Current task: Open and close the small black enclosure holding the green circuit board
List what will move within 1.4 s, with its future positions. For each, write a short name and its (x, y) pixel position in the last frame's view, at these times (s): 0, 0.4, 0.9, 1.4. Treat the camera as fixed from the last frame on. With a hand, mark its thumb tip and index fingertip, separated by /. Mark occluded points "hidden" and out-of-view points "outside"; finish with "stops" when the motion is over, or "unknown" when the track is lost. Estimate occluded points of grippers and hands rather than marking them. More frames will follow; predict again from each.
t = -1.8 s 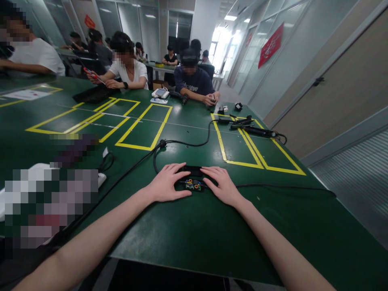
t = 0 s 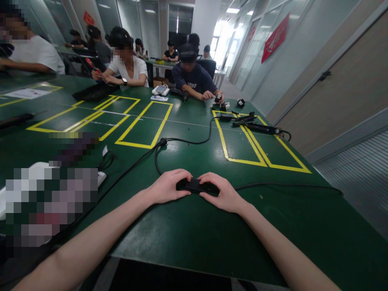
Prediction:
right hand: (201, 193)/(199, 186) (198, 194)/(196, 185) (197, 189)/(193, 181) (196, 191)/(194, 182)

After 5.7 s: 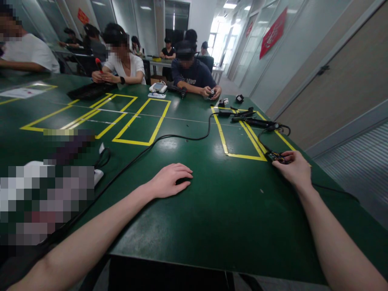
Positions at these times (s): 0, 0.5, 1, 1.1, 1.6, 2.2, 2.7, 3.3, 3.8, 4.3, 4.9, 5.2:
black enclosure lid: (270, 156) (274, 158) (251, 154) (246, 154) (199, 192) (203, 180) stops
green circuit board with power cord: (278, 157) (291, 157) (255, 158) (248, 159) (198, 203) (198, 192) (198, 193) (196, 188) (196, 189) (196, 186) (196, 185) (198, 192)
black enclosure base: (272, 160) (276, 162) (245, 161) (239, 160) (197, 217) (197, 204) stops
left hand: (189, 183)/(193, 180) (190, 183)/(193, 181) (189, 183)/(193, 181) (189, 183)/(194, 180) (203, 217)/(202, 195) (194, 196)/(195, 190) (198, 201)/(195, 191) (193, 193)/(190, 187) (194, 194)/(189, 189) (195, 190)/(189, 186) (191, 188)/(185, 183) (193, 201)/(181, 193)
right hand: (273, 161)/(280, 157) (282, 157)/(288, 153) unknown

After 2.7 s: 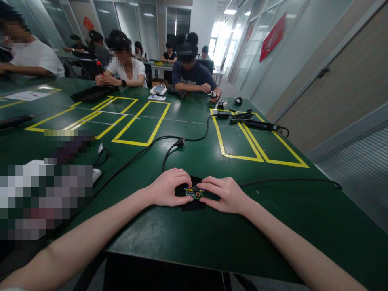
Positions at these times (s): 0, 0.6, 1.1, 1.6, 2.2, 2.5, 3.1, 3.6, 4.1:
green circuit board with power cord: (194, 193) (192, 188) (192, 189) (192, 186) (192, 185) (193, 192) (191, 193) (191, 190) (193, 188)
black enclosure base: (193, 205) (193, 205) (193, 205) (193, 205) (193, 205) (193, 205) (192, 199) (192, 195) (193, 192)
left hand: (194, 200)/(191, 191) (188, 193)/(186, 187) (189, 194)/(185, 188) (190, 190)/(185, 186) (187, 188)/(181, 183) (188, 201)/(177, 192) (184, 200)/(174, 195) (185, 195)/(174, 189) (179, 183)/(178, 185)
right hand: (201, 199)/(196, 188) (204, 190)/(201, 187) (204, 189)/(201, 188) (205, 187)/(197, 178) (203, 187)/(204, 188) (206, 193)/(206, 193) (203, 194)/(205, 195) (203, 191)/(206, 194) (207, 183)/(216, 192)

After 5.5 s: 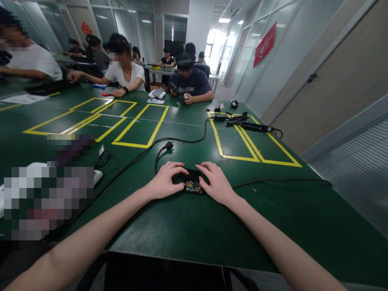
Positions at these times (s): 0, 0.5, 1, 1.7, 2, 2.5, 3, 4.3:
black enclosure lid: (193, 175) (194, 174) (195, 175) (196, 183) (195, 186) (195, 188) (192, 184) (198, 186)
left hand: (182, 184)/(188, 177) (183, 185)/(191, 174) (183, 185)/(192, 170) (186, 195)/(186, 189) (187, 196)/(186, 192) (189, 195)/(191, 190) (194, 191)/(190, 185) (192, 190)/(202, 182)
right hand: (200, 177)/(194, 169) (201, 179)/(195, 173) (203, 180)/(197, 172) (201, 190)/(208, 192) (199, 196)/(206, 192) (198, 197)/(198, 191) (194, 190)/(191, 183) (198, 192)/(196, 184)

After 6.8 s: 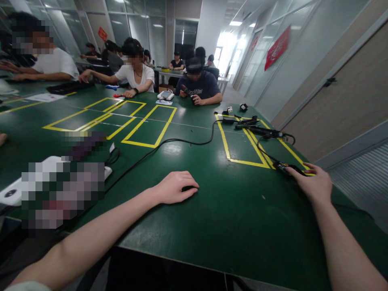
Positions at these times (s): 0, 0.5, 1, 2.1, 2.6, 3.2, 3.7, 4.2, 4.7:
black enclosure lid: (293, 168) (271, 167) (250, 165) (202, 178) stops
green circuit board with power cord: (300, 172) (276, 170) (252, 168) (202, 192) (200, 190) (201, 189) (200, 187) (202, 191) (200, 194)
black enclosure base: (281, 168) (262, 169) (242, 169) (207, 202) (207, 202) (207, 202) (207, 202) (207, 202) (205, 197)
left hand: (196, 190)/(199, 191) (196, 190)/(198, 192) (196, 189)/(200, 190) (197, 201)/(197, 184) (197, 195)/(195, 185) (191, 186)/(194, 182) (185, 184)/(184, 184) (190, 180)/(178, 188) (189, 190)/(182, 190)

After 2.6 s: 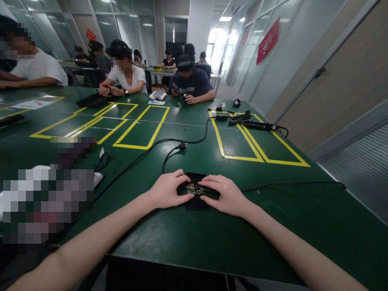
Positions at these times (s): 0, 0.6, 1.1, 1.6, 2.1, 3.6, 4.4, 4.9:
left hand: (193, 195)/(190, 184) (186, 187)/(189, 182) (180, 185)/(179, 185) (184, 180)/(172, 189) (184, 191)/(177, 191) (187, 191)/(185, 194) (185, 191)/(194, 181) (186, 191)/(194, 184)
right hand: (201, 196)/(196, 186) (210, 191)/(207, 188) (214, 189)/(214, 190) (214, 182)/(215, 191) (211, 188)/(211, 194) (207, 190)/(212, 198) (207, 187)/(200, 175) (208, 187)/(198, 177)

